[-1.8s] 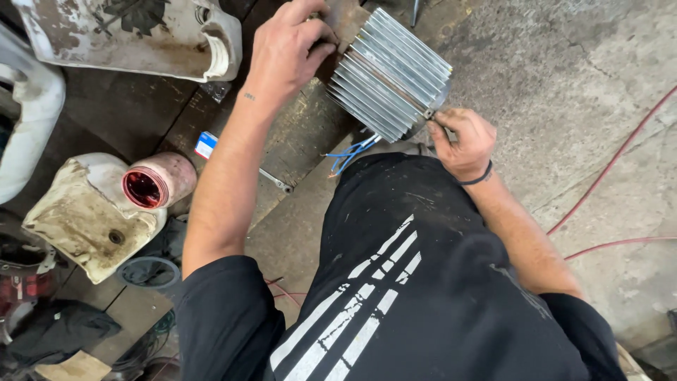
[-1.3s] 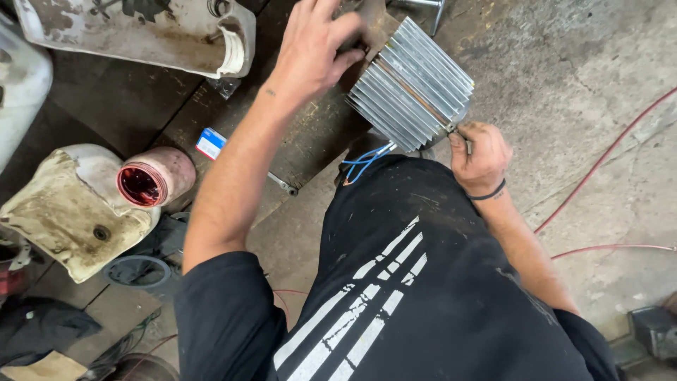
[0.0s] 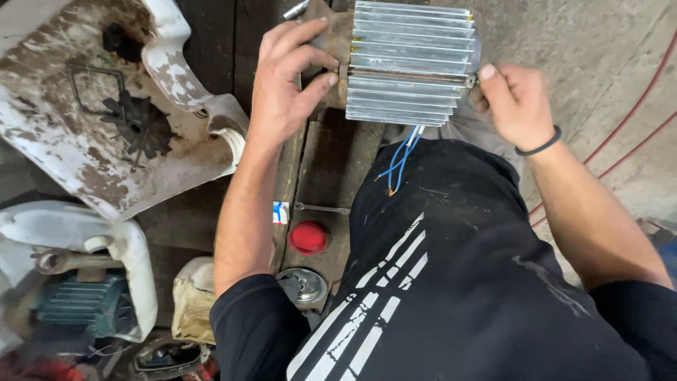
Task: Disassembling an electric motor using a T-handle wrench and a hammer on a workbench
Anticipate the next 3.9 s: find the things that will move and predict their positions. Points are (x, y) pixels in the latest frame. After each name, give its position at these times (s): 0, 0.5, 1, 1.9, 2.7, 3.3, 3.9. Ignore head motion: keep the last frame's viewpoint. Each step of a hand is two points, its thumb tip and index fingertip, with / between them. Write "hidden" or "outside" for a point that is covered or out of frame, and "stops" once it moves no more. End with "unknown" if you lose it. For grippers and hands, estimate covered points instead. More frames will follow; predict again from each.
left hand: (338, 76)/(333, 68) (337, 79)/(331, 67) (339, 89)/(332, 68) (329, 100)/(336, 86) (353, 122)/(339, 86) (366, 114)/(334, 60) (358, 116)/(320, 57)
right hand: (483, 65)/(479, 105) (488, 69)/(480, 111) (484, 64)/(483, 60) (481, 83)/(482, 80) (480, 82)/(481, 81) (481, 79)/(483, 78) (482, 79)/(487, 76)

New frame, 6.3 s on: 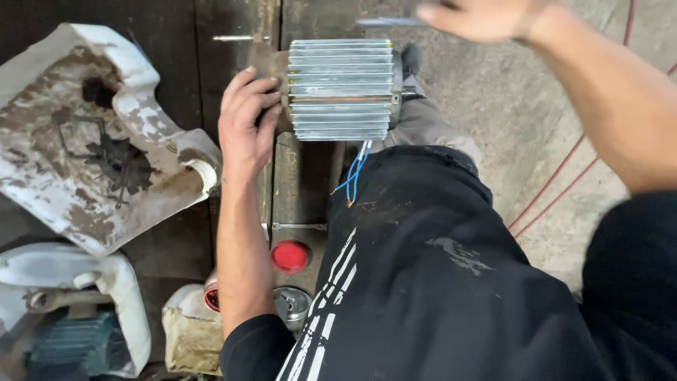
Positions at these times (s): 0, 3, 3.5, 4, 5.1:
T-handle socket wrench: (407, 21) (464, 92) (472, 89) (471, 95) (452, 102)
long rusty through-bolt: (342, 99) (350, 81) (345, 89) (352, 86) (352, 89)
right hand: (442, 26)/(468, 47) (490, 79)/(474, 76) (555, 46)/(517, 25) (534, 62)/(501, 61) (527, 88)/(518, 66)

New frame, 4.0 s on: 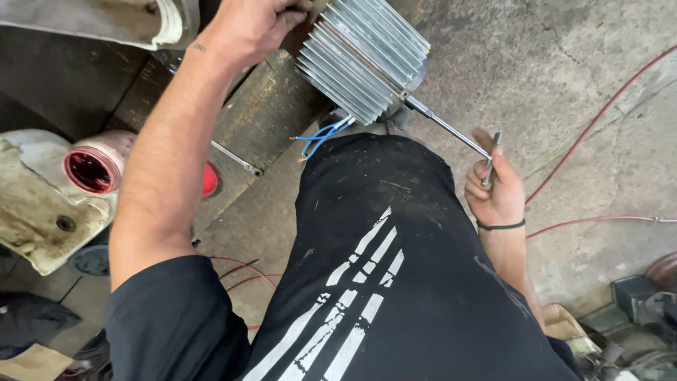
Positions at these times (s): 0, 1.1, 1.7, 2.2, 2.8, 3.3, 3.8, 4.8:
ratcheting combination wrench: (235, 158) (238, 156) (282, 3) hidden hidden hidden hidden outside
left hand: (298, 19)/(306, 15) (245, 156)/(241, 154) outside outside outside outside outside outside
right hand: (498, 148)/(477, 133) (478, 167)/(484, 145) (476, 159)/(482, 137) (482, 155)/(480, 140) (507, 158)/(473, 141) (486, 162)/(526, 137) (454, 156)/(460, 132) (504, 164)/(470, 159)

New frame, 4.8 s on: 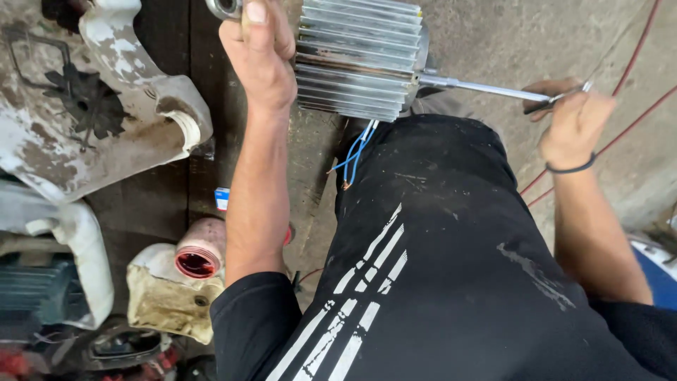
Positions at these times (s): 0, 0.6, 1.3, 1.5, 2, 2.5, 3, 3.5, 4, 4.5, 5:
finned electric motor: (354, 57) (354, 57) (354, 57) (354, 57) (354, 57) (354, 57) (354, 57) (359, 74) (354, 67) (351, 57) (322, 63)
T-handle socket wrench: (495, 90) (492, 88) (488, 91) (489, 90) (501, 88) (387, 171) (288, 168) (271, 188) stops
ratcheting combination wrench: (228, 8) (234, 5) (234, 10) (234, 9) outside (242, 163) (246, 155) stops
left hand: (259, 10)/(277, 55) (260, 6)/(271, 35) (258, 14)/(270, 45) (259, 15)/(272, 45) outside/(210, 17) (255, 173)/(261, 168) (277, 189)/(278, 171) (239, 58)/(239, 37) (249, 22)/(238, 53) (249, 31)/(262, 34) (240, 40)/(246, 5)
right hand: (577, 90)/(529, 96) (585, 60)/(527, 78) (578, 64)/(534, 99) (579, 59)/(537, 97) (586, 79)/(556, 112) (409, 185)/(411, 170) (329, 163)/(334, 150) (440, 75)/(443, 71) (437, 65)/(443, 89) (424, 79)/(419, 76) (404, 60)/(413, 92)

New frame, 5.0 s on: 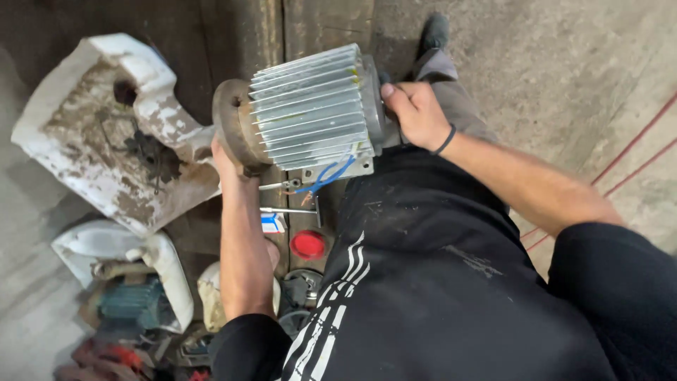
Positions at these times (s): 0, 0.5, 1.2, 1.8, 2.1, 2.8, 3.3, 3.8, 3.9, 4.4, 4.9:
finned electric motor: (307, 110) (310, 96) (318, 71) (324, 75) (328, 62) (309, 79) stops
long rusty through-bolt: hidden hidden hidden hidden hidden hidden (308, 181) (376, 186) (383, 179) (416, 165) (429, 141)
small metal nut: hidden hidden hidden hidden hidden hidden hidden (327, 202) (334, 192) (356, 187) (308, 178)
left hand: (240, 102)/(242, 72) (232, 94)/(239, 83) (226, 80)/(238, 91) (227, 86)/(230, 93) (212, 86)/(226, 94) (157, 167)/(155, 162) (260, 210)/(259, 213) (326, 208)/(324, 199) (329, 194)/(329, 191) (349, 182)/(351, 186) (315, 175)/(321, 178)
right hand: (390, 87)/(404, 115) (393, 79)/(401, 85) (400, 55)/(415, 66) (409, 60)/(422, 58) (422, 36)/(430, 48) (435, 56)/(439, 65) (365, 202)/(368, 166) (425, 167)/(427, 182) (432, 161)/(431, 165) (449, 158)/(447, 145) (466, 131)/(466, 122)

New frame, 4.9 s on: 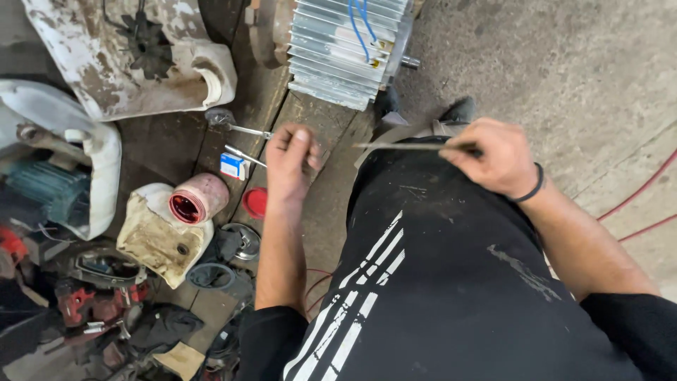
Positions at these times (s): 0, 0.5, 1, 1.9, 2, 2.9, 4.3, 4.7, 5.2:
long rusty through-bolt: (413, 146) (449, 99) (435, 96) (391, 84) (388, 84) (337, 74) (340, 66) stops
small metal nut: (297, 131) (257, 103) hidden hidden hidden hidden hidden hidden hidden
left hand: (305, 131)/(308, 137) (261, 108)/(253, 87) (263, 64)/(260, 62) (271, 59)/(274, 46) (273, 60)/(274, 46) (274, 56)/(277, 48) stops
right hand: (444, 151)/(447, 144) (481, 112)/(488, 104) (462, 107)/(473, 102) (417, 89)/(426, 93) (406, 92)/(414, 88) (392, 93)/(397, 82) (400, 79)/(404, 99) (395, 83)/(402, 89) (398, 76)/(402, 96)

